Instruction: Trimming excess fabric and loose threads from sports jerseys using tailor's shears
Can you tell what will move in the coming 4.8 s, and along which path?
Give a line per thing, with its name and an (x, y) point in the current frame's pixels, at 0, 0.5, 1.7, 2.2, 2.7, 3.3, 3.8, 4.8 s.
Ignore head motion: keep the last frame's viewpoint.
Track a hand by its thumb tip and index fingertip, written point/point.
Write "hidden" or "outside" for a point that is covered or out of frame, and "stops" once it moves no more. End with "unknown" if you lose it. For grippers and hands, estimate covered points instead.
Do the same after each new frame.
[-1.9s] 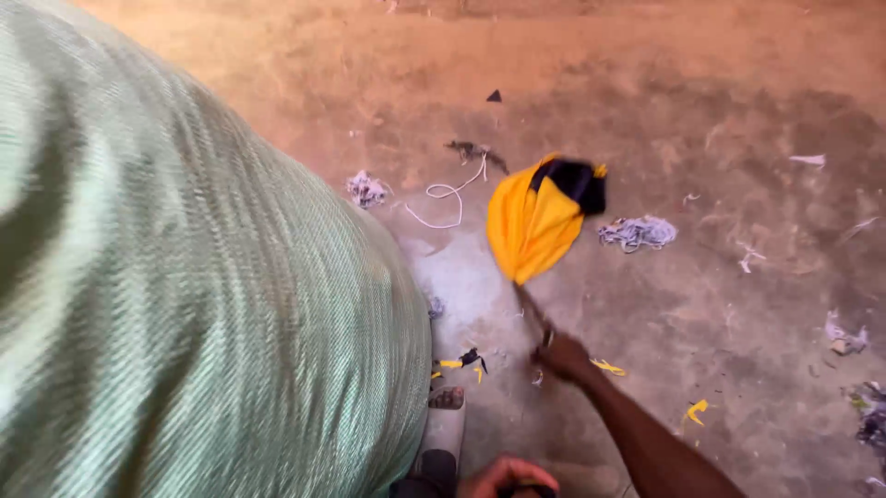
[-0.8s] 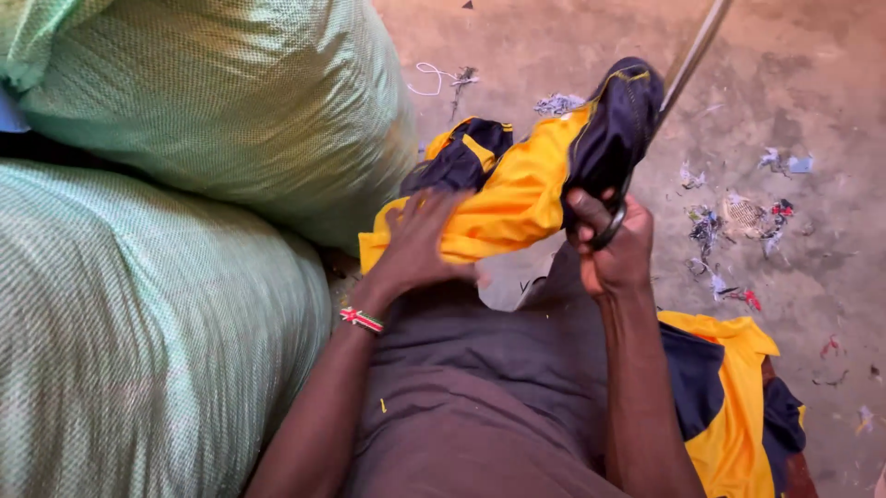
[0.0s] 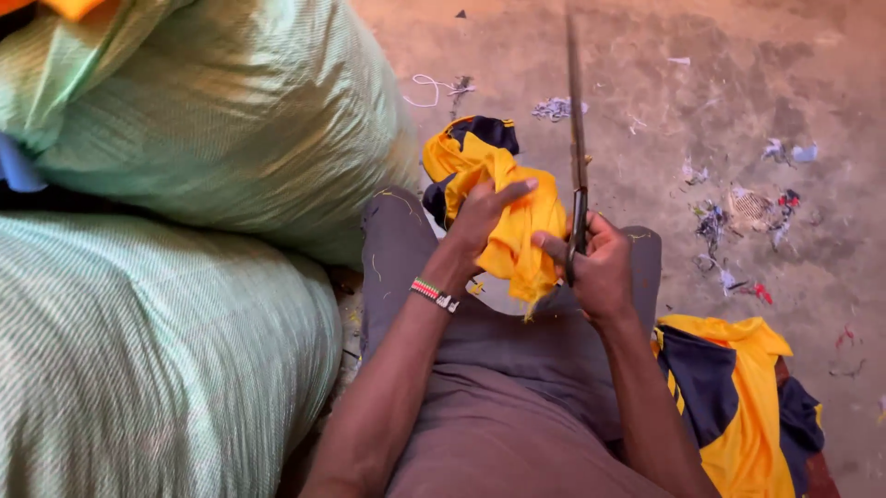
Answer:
large black-handled tailor's shears: (580, 173) (606, 164) (554, 175) (660, 152) (580, 158) (498, 165) (521, 227) (497, 260)
yellow and navy sports jersey: (519, 228) (540, 255) (511, 236) (527, 224) (717, 123) (487, 264) (477, 267) (470, 262)
left hand: (530, 191)/(524, 184) (533, 243)/(554, 217) (502, 202)/(518, 197) (485, 182)/(488, 191) (583, 149)/(606, 147) (406, 281)/(398, 248) (410, 272)/(409, 268) (390, 267)/(392, 272)
right hand: (530, 234)/(563, 235) (562, 212)/(584, 221) (531, 244)/(550, 236) (629, 203)/(637, 201) (833, 47)/(828, 59) (521, 208)/(525, 201) (555, 271)/(579, 256) (551, 303)/(571, 274)

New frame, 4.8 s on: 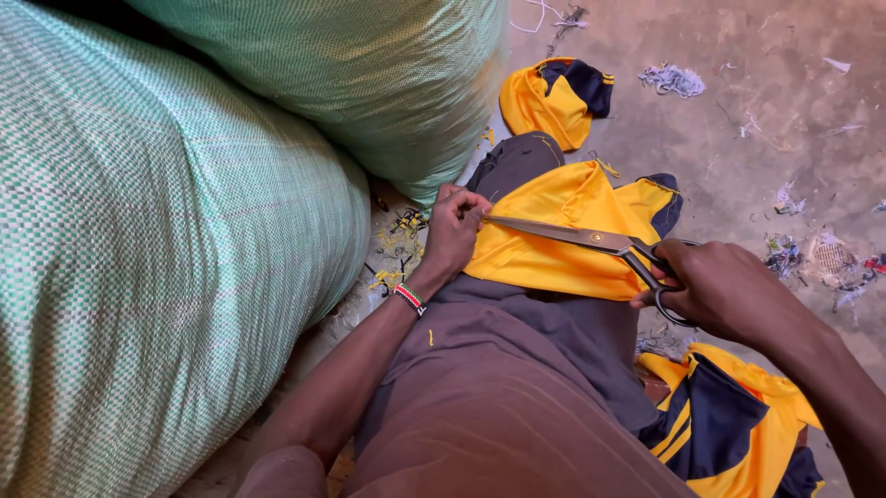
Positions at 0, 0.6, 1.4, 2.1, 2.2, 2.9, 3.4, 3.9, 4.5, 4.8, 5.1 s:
large black-handled tailor's shears: (606, 241) (623, 239) (622, 236) (617, 241) (619, 245) (636, 235) (595, 140) (594, 145) (757, 182) (644, 235) (631, 237)
yellow and navy sports jersey: (568, 232) (573, 236) (566, 235) (574, 233) (576, 231) (565, 232) (562, 236) (560, 232) (577, 214) (576, 219) (577, 222)
left hand: (487, 209)/(487, 214) (484, 212)/(487, 212) (464, 193)/(466, 194) (497, 216)/(500, 204) (499, 217)/(502, 214) (404, 186)/(429, 193) (502, 235)/(484, 227) (499, 222)/(488, 217) (438, 193)/(441, 193) (471, 228)/(469, 190) (522, 228)/(508, 208)
right hand: (649, 304)/(683, 283) (675, 302)/(704, 291) (633, 307)/(689, 296) (626, 307)/(679, 302) (628, 311)/(681, 307) (648, 294)/(695, 297) (574, 187)/(585, 186) (579, 194)/(595, 199) (699, 246)/(716, 236) (634, 297)/(654, 289) (624, 298)/(645, 284)

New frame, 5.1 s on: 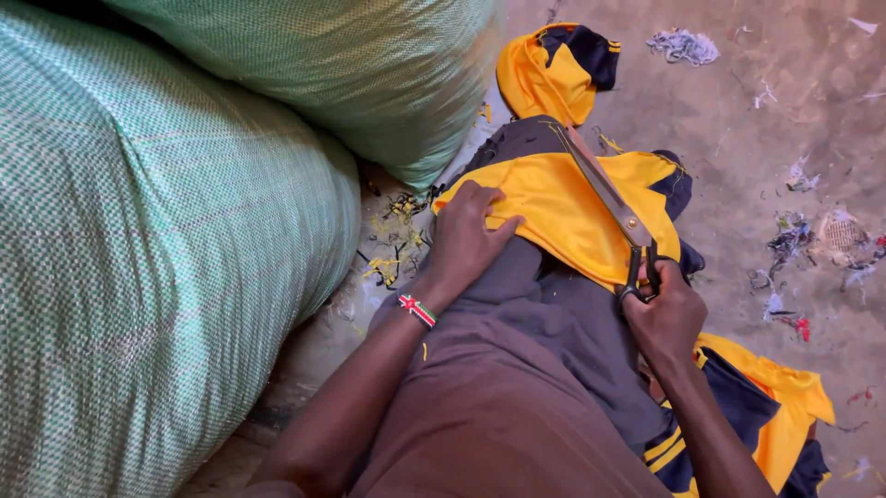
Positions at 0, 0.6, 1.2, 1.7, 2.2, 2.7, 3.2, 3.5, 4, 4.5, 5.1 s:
large black-handled tailor's shears: (631, 225) (626, 221) (616, 241) (617, 244) (626, 245) (597, 223) (576, 217) (566, 210) (521, 136) outside (699, 211)
yellow and navy sports jersey: (574, 210) (583, 208) (589, 213) (592, 210) (588, 211) (584, 205) (579, 205) (572, 202) (630, 208) (662, 163) (599, 116)
left hand: (516, 218)/(501, 195) (481, 195)/(487, 197) (489, 195)/(487, 196) (465, 194)/(472, 184) (481, 191)/(483, 188) (470, 184)/(468, 186) (466, 184)/(461, 188) (446, 184)/(444, 181) (487, 176)/(482, 168) (559, 135)/(573, 110) (500, 8)/(508, 3)
right hand: (621, 289)/(644, 276) (636, 288)/(654, 268) (673, 313)/(695, 291) (678, 317)/(694, 302) (685, 317)/(709, 322) (645, 289)/(675, 260) (641, 266)/(656, 247) (625, 262)/(639, 250) (533, 203)/(560, 188) (844, 119)/(860, 116) (662, 281)/(684, 277)

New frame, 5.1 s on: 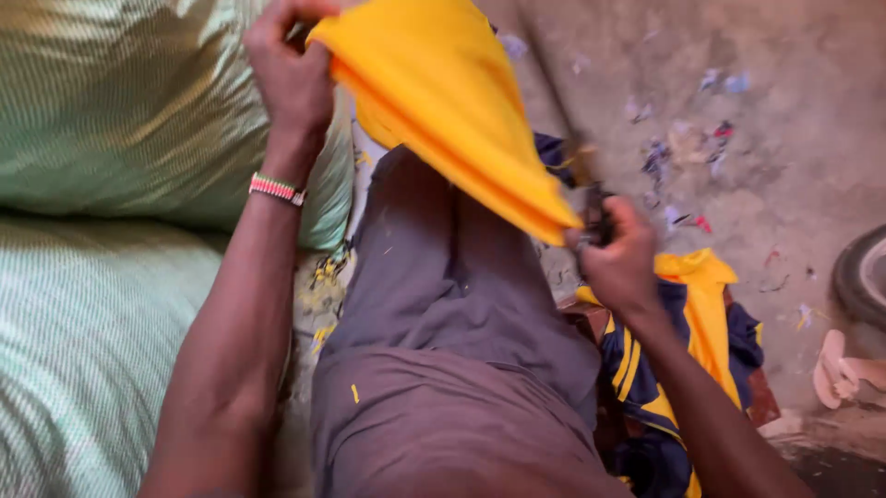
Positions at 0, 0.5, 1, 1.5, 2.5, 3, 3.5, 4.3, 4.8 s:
large black-handled tailor's shears: (581, 159) (552, 172) (558, 220) (595, 261) (570, 262) (550, 245) (552, 243) (546, 243) (537, 247)
yellow and navy sports jersey: (450, 104) (464, 186) (452, 187) (456, 184) (455, 181) (451, 177) (447, 178) (457, 184) (460, 191)
left hand: (330, 37)/(335, 30) (525, 243)/(511, 237) (512, 237)/(498, 216) (507, 240)/(500, 214) (485, 243)/(476, 210) (486, 241)/(474, 198) (464, 222)/(460, 203) (460, 223)/(455, 201) (475, 246)/(462, 207)
right hand: (576, 233)/(592, 223) (539, 252)/(560, 239) (557, 296)/(589, 278) (614, 348)/(651, 319) (583, 340)/(626, 314) (561, 330)/(610, 300) (564, 316)/(583, 297) (563, 314)/(588, 298) (549, 329)/(599, 301)

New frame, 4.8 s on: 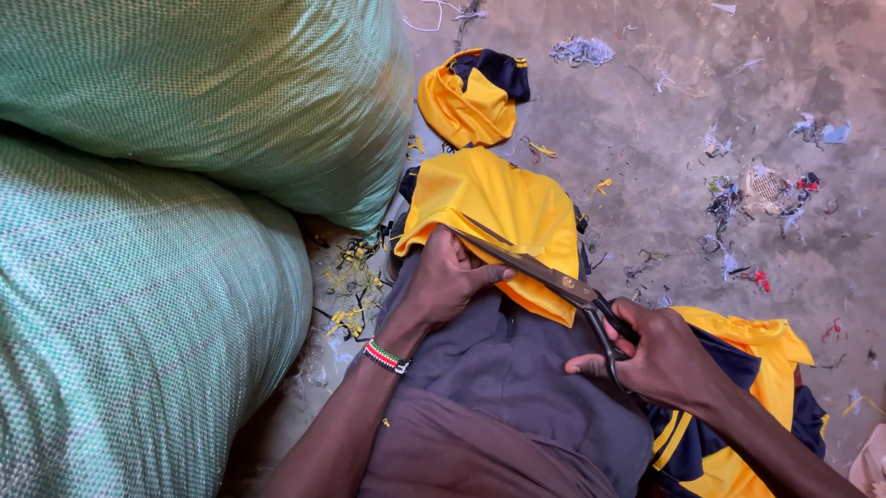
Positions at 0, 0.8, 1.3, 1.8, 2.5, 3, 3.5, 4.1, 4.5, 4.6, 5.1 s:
large black-handled tailor's shears: (568, 285) (562, 287) (550, 278) (545, 273) (538, 203) (570, 141) outside (578, 240) (605, 282) (592, 285) (609, 316)
yellow and navy sports jersey: (496, 219) (492, 219) (495, 220) (493, 220) (489, 219) (504, 235) (569, 114) (490, 230) (499, 234) (497, 238) (493, 237)
left hand: (505, 278)/(495, 235) (494, 276)/(475, 245) (502, 283)/(484, 242) (508, 285)/(491, 243) (512, 308)/(523, 255) (443, 210)/(427, 192) (446, 24)/(456, 0) (479, 269)/(484, 263) (509, 271)/(494, 242) (509, 272)/(498, 241) (508, 278)/(501, 242)
right hand: (572, 374)/(628, 352) (569, 379)/(625, 355) (557, 370)/(611, 343) (553, 353)/(594, 330) (520, 276)/(549, 268) (562, 218)/(582, 215) (799, 177)/(827, 171) (574, 314)/(580, 301) (592, 356)/(605, 352) (588, 359)/(601, 356) (625, 391)/(663, 397)

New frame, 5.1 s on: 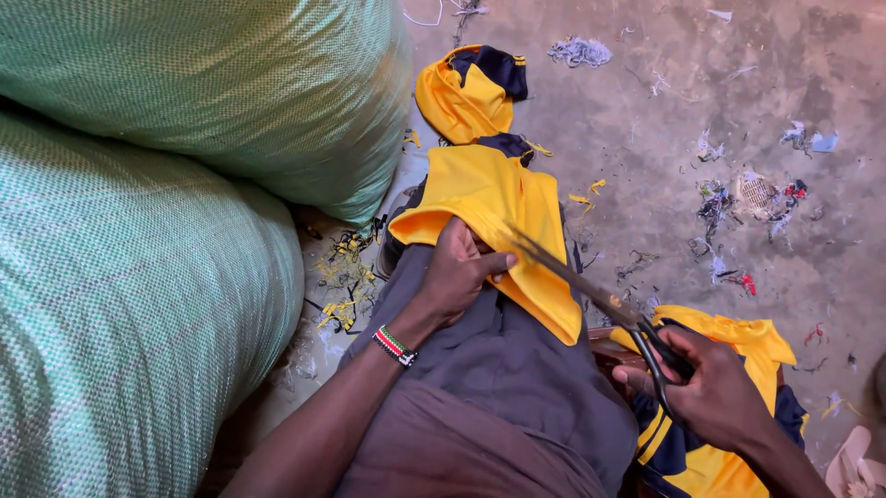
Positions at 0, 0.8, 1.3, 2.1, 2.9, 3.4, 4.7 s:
large black-handled tailor's shears: (609, 303) (586, 291) (592, 293) (581, 281) (562, 283) (566, 275) (587, 290)
yellow and navy sports jersey: (496, 221) (497, 217) (500, 216) (500, 211) (503, 208) (514, 209) (551, 222)
left hand: (510, 263)/(503, 227) (510, 266)/(509, 238) (514, 265)/(511, 240) (513, 262)/(510, 244) (505, 264)/(501, 242) (520, 264)/(516, 236) (543, 261)/(541, 244)
right hand: (623, 376)/(661, 383) (588, 370)/(630, 357) (595, 373)/(642, 359) (585, 354)/(633, 345) (563, 362)/(610, 344) (569, 357)/(619, 336) (579, 368)/(628, 355)

